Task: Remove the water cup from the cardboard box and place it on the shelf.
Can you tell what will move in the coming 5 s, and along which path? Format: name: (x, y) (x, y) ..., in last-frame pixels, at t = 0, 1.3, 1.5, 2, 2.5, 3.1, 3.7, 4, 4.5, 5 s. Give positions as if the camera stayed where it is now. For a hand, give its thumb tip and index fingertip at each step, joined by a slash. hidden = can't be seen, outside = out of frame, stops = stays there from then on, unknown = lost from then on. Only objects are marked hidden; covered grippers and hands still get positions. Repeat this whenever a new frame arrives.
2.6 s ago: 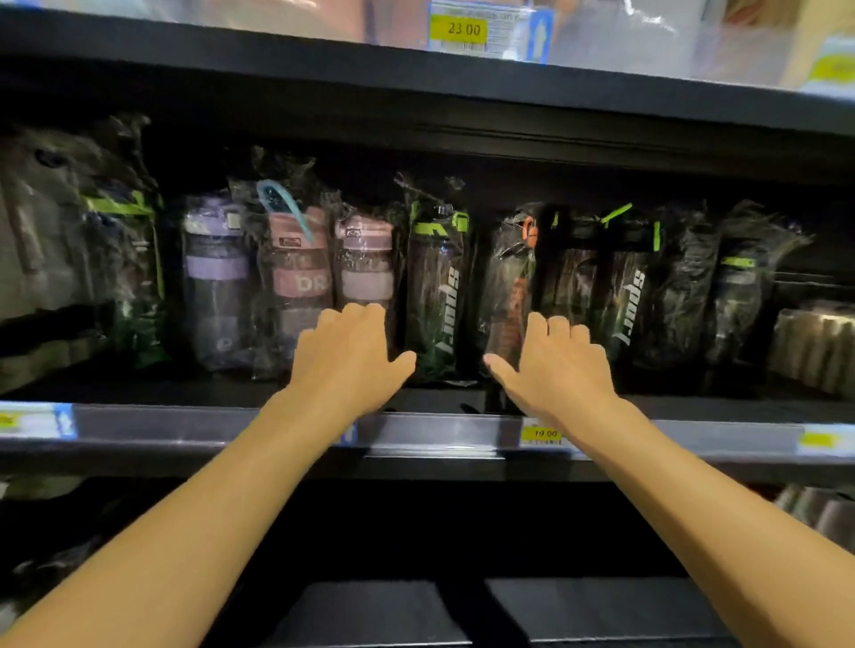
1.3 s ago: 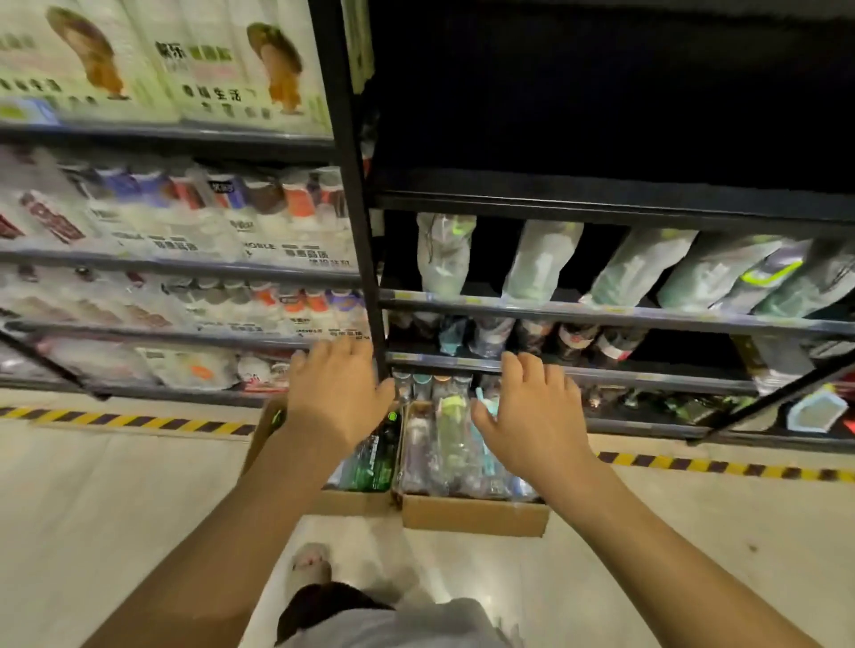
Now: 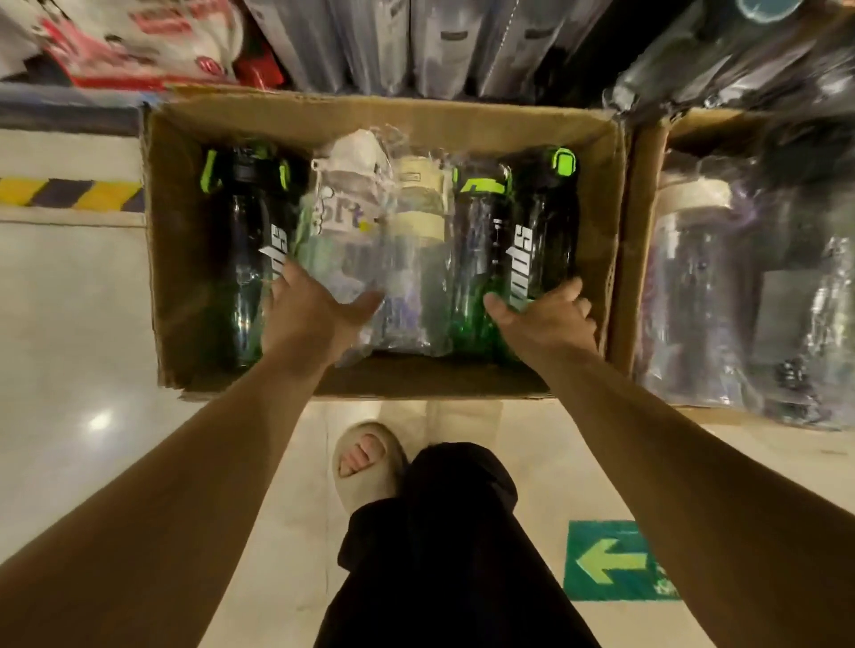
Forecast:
clear bottle with white lid: (345, 247) (322, 258) hidden hidden hidden hidden hidden hidden hidden hidden
black and green sport bottle: (541, 247) (569, 271) hidden hidden hidden hidden hidden hidden hidden hidden
left hand: (382, 290)/(302, 263) (391, 331)/(336, 310) (290, 539)/(223, 428) unknown
right hand: (486, 291)/(579, 273) (492, 350)/(578, 295) (662, 628)/outside unknown

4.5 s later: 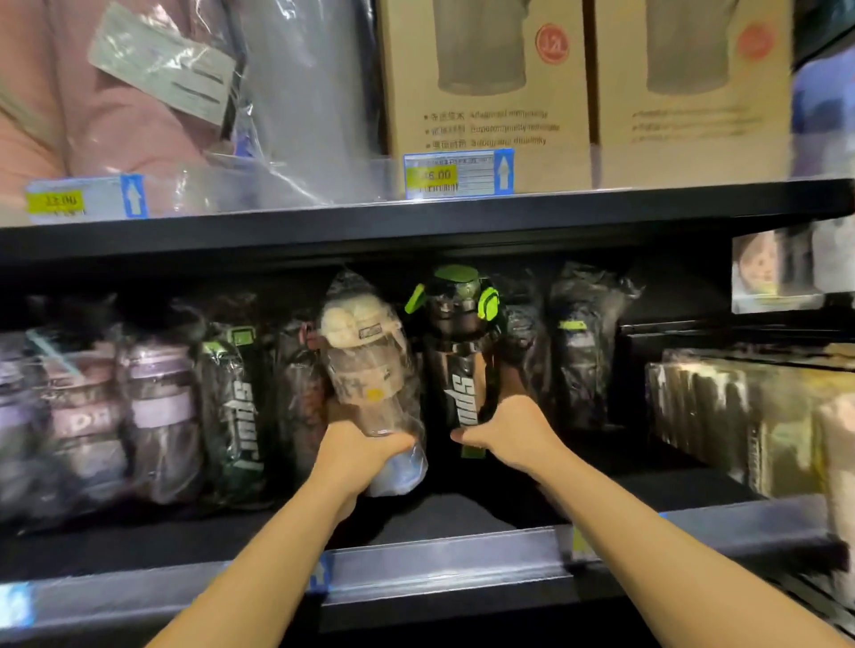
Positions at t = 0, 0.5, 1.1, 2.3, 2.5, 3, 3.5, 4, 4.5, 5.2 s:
clear bottle with white lid: (374, 390) (398, 387) (401, 390) (393, 397) stops
black and green sport bottle: (464, 361) (470, 375) (470, 375) (454, 404) stops
left hand: (409, 441)/(390, 438) (425, 431)/(376, 402) (422, 432)/(366, 411) unknown
right hand: (451, 440)/(481, 381) (454, 434)/(491, 389) (456, 428)/(506, 386) unknown

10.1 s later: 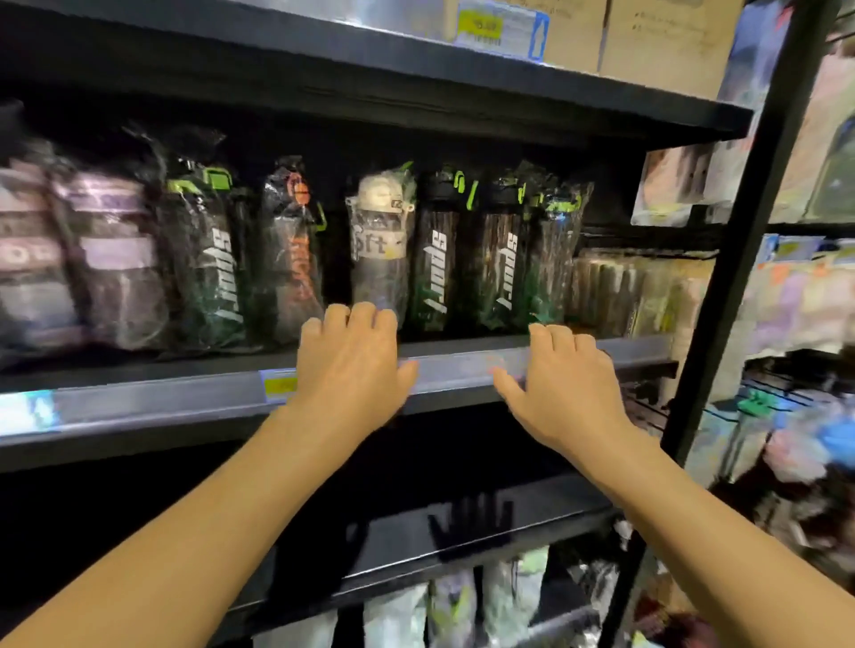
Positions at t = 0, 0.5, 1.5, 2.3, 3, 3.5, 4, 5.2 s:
left hand: (418, 357)/(387, 321) outside unknown
right hand: (494, 371)/(537, 335) outside/(336, 592) unknown

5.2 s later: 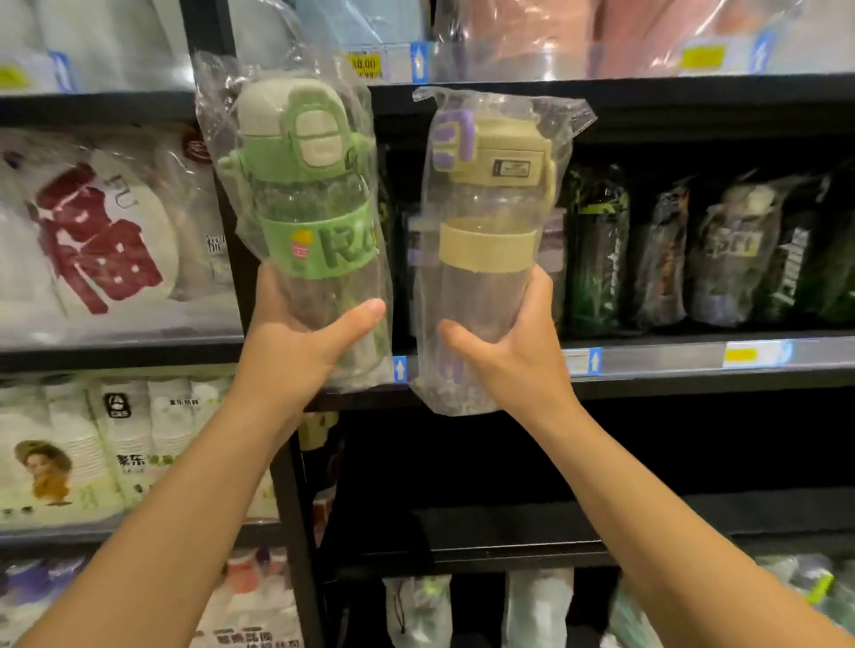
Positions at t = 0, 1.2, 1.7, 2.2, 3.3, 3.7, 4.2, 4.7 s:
clear bottle with mint and white lid: (315, 234) (355, 288) (350, 287) (350, 279) stops
clear bottle with beige lid: (484, 257) (439, 269) stops
left hand: (382, 305)/(316, 246) (387, 316)/(338, 299) (382, 310)/(309, 297) (380, 324)/(342, 297) outside outside outside outside
right hand: (442, 324)/(500, 262) (418, 297)/(452, 294) (417, 302)/(465, 290) (417, 334)/(455, 305) outside outside outside outside

